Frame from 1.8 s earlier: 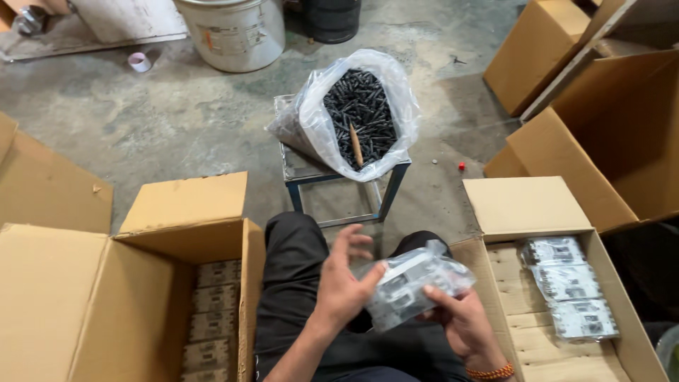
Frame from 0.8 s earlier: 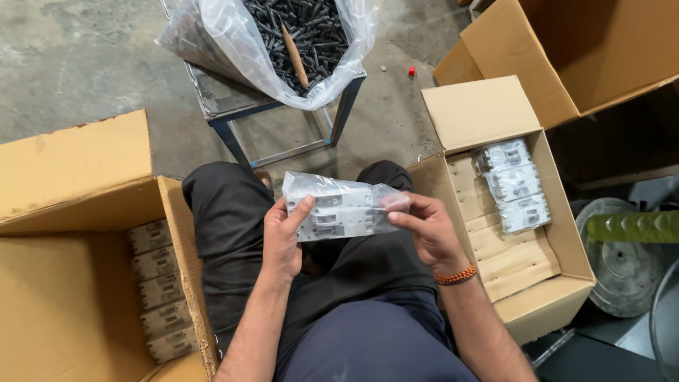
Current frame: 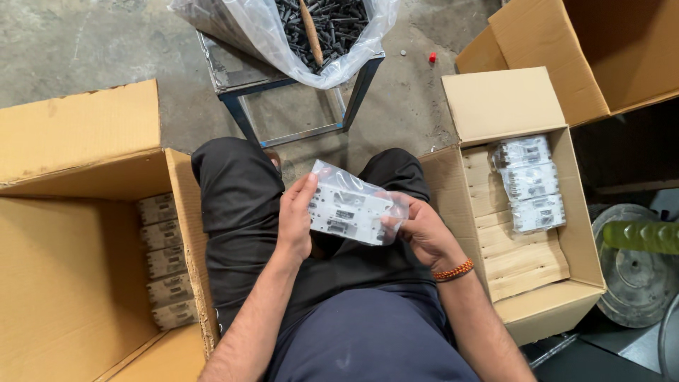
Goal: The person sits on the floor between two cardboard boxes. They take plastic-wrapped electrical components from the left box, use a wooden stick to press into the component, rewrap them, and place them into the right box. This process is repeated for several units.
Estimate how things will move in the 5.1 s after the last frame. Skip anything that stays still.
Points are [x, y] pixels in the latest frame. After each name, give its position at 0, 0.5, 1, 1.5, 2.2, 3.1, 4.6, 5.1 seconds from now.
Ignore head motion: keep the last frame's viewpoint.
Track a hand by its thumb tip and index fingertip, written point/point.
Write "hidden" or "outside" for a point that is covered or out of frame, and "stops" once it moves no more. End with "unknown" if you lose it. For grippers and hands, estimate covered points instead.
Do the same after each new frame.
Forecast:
white circuit breaker housing: [350, 210] [384, 198] [381, 214] [326, 181] [304, 170] [313, 175] [299, 170] [301, 169]
small clear plastic bag: [355, 205] [332, 192] [356, 261] [352, 245] [337, 229] [343, 232] [335, 227] [337, 225]
pointed wooden stick tool: [311, 32] [311, 32] [311, 32] [311, 32] [311, 32] [311, 32] [364, 173] [358, 176]
small black plastic pin: hidden hidden hidden hidden [339, 172] [336, 190] [318, 185] [320, 185]
left hand: [311, 178]/[327, 175] [282, 173]/[293, 172] [367, 227]/[373, 207] [333, 211]/[344, 178] [309, 204]/[320, 162] [319, 207]/[329, 171] [306, 201]/[317, 163] [307, 200]/[316, 161]
right hand: [385, 219]/[378, 199] [423, 201]/[415, 185] [412, 185]/[391, 176] [359, 45]/[358, 33] [357, 159]/[353, 157] [346, 181]/[346, 176] [367, 172]/[379, 157] [358, 180]/[358, 162]

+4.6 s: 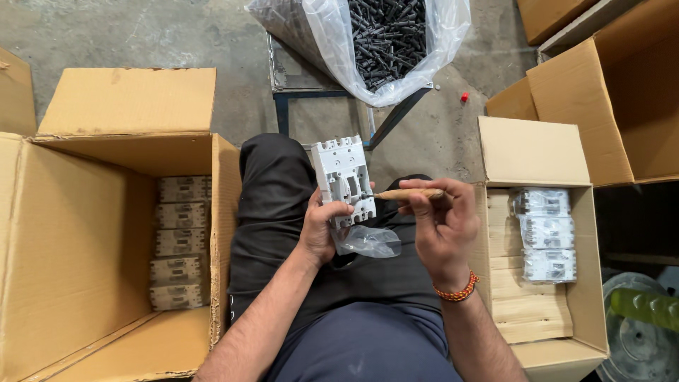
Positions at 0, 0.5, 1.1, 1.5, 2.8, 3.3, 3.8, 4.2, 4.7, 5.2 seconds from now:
white circuit breaker housing: [344, 180] [346, 180] [351, 185] [362, 190] [414, 253] [403, 234] [427, 246] [422, 230] [418, 231] [386, 231]
small clear plastic bag: [368, 241] [370, 239] [371, 245] [374, 252] [379, 227] [395, 223] [375, 203] [370, 219] [378, 193] [404, 230]
pointed wooden stick tool: [406, 194] [401, 197] [432, 173] [372, 52] stops
left hand: [346, 211]/[360, 177] [346, 210]/[359, 175] [351, 214]/[366, 182] [358, 218]/[375, 192] [342, 190]/[355, 184] [406, 230]/[377, 202] [367, 196]/[367, 185] [368, 193]/[365, 190] [400, 219]/[395, 219] [386, 214]/[386, 220]
right hand: [416, 194]/[429, 183] [406, 200]/[410, 184] [439, 169]/[449, 165] [402, 100]/[414, 70] [429, 275]/[423, 239] [424, 253]/[417, 241] [442, 256]/[447, 222] [441, 261]/[451, 227] [433, 252]/[440, 219] [444, 242]/[457, 215]

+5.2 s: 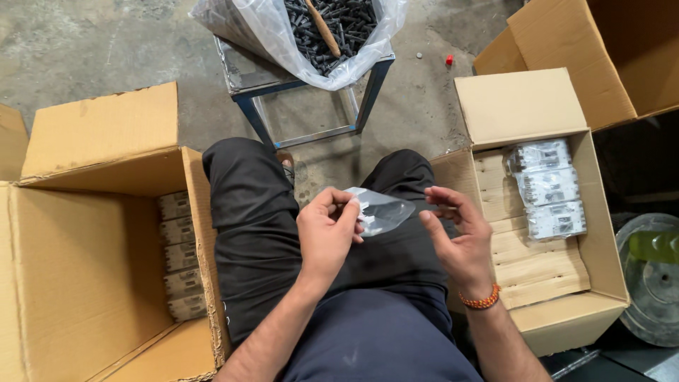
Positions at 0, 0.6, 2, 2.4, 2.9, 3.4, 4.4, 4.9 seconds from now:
white circuit breaker housing: [359, 215] [374, 249] [396, 255] [405, 252] [572, 250] [585, 267] hidden hidden
small clear plastic bag: [377, 211] [374, 239] [396, 257] [406, 255] [568, 250] [585, 267] hidden hidden
left hand: [355, 199]/[357, 204] [368, 232]/[370, 215] [377, 244]/[379, 242] [382, 241]/[379, 241] [370, 253]/[371, 244] [356, 254]/[356, 247] [156, 229]/[157, 231] [196, 211]/[199, 214]
right hand: [419, 217]/[429, 187] [394, 203]/[387, 199] [383, 216]/[365, 226] [400, 208]/[374, 222] [595, 248]/[564, 236] [618, 270]/[591, 274] [466, 176]/[477, 169] unknown

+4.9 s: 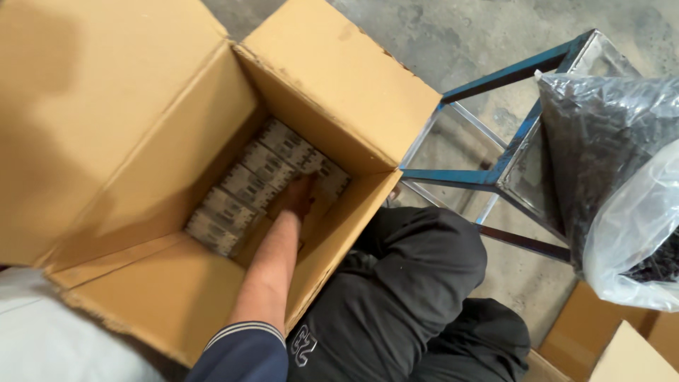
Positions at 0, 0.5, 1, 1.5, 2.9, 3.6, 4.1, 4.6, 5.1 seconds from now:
white circuit breaker housing: [330, 178] [315, 167] outside outside outside outside outside outside outside
small clear plastic bag: [330, 178] [315, 167] outside outside outside [550, 370] [534, 371] [544, 374] [541, 363]
left hand: [317, 170]/[312, 170] [316, 160]/[312, 155] outside/[536, 350] outside [522, 359]/[523, 371] outside/[558, 380] outside/[542, 380] outside outside/[549, 364]

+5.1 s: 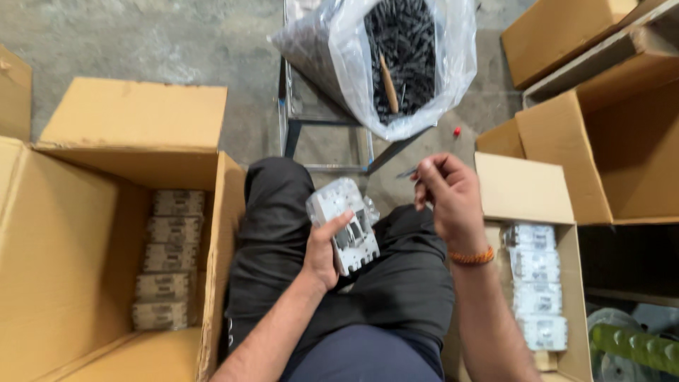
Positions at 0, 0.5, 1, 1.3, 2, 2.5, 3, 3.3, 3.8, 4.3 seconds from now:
small clear plastic bag: [338, 204] [344, 199] [338, 200] [331, 200] [332, 200] [339, 200] [344, 201] [345, 200] [348, 201] [350, 196]
pointed wooden stick tool: [388, 84] [388, 84] [388, 84] [388, 84] [390, 80] [417, 217] [412, 241] [409, 244] [404, 248] [431, 224]
small black plastic pin: [407, 173] [369, 236] [357, 238] [350, 236] hidden hidden [357, 243] [359, 244] [358, 247] hidden
left hand: [349, 215]/[355, 205] [350, 214]/[356, 204] [327, 201]/[349, 202] [314, 197]/[345, 199] [313, 197]/[344, 199] [326, 211]/[347, 208] [326, 202]/[352, 202] [329, 204]/[355, 204] [333, 208]/[357, 209] [336, 206]/[357, 203]
right hand: [427, 164]/[423, 168] [380, 230]/[388, 234] [368, 237]/[371, 237] [383, 199]/[384, 201] [394, 87]/[400, 84] [445, 204]/[437, 201] [428, 241]/[431, 228] [417, 247]/[421, 235] [410, 248]/[413, 238] [444, 217]/[447, 217]

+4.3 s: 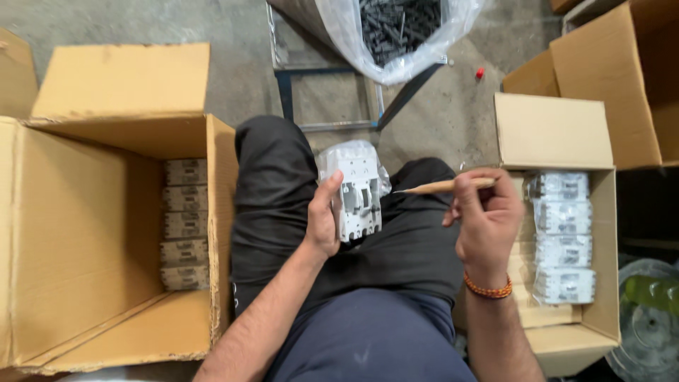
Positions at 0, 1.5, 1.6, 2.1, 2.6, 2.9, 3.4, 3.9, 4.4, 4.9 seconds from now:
white circuit breaker housing: [355, 194] [395, 198] [399, 193] [394, 194] [401, 207] [394, 212] [396, 206] [419, 227] [392, 251] [398, 264]
small clear plastic bag: [353, 162] [367, 155] [369, 143] [368, 166] [380, 192] [381, 197] [400, 199] [423, 224] [394, 248] [398, 264]
pointed wooden stick tool: [446, 186] [389, 16] stops
left hand: [338, 174]/[362, 169] [357, 181]/[358, 157] [364, 184]/[368, 164] [399, 195]/[399, 181] [400, 200]/[398, 195] [396, 197]/[397, 196] [372, 196]/[371, 190] [404, 240]/[399, 233] [389, 250]/[383, 229] [380, 262]/[383, 242]
right hand: [456, 176]/[460, 176] [414, 217]/[415, 201] [413, 222]/[420, 202] [416, 229]/[422, 208] [429, 209]/[427, 197] [413, 217]/[411, 199] [428, 206]/[430, 178] [432, 263]/[426, 209] [425, 231]/[425, 213] [432, 279]/[427, 248]

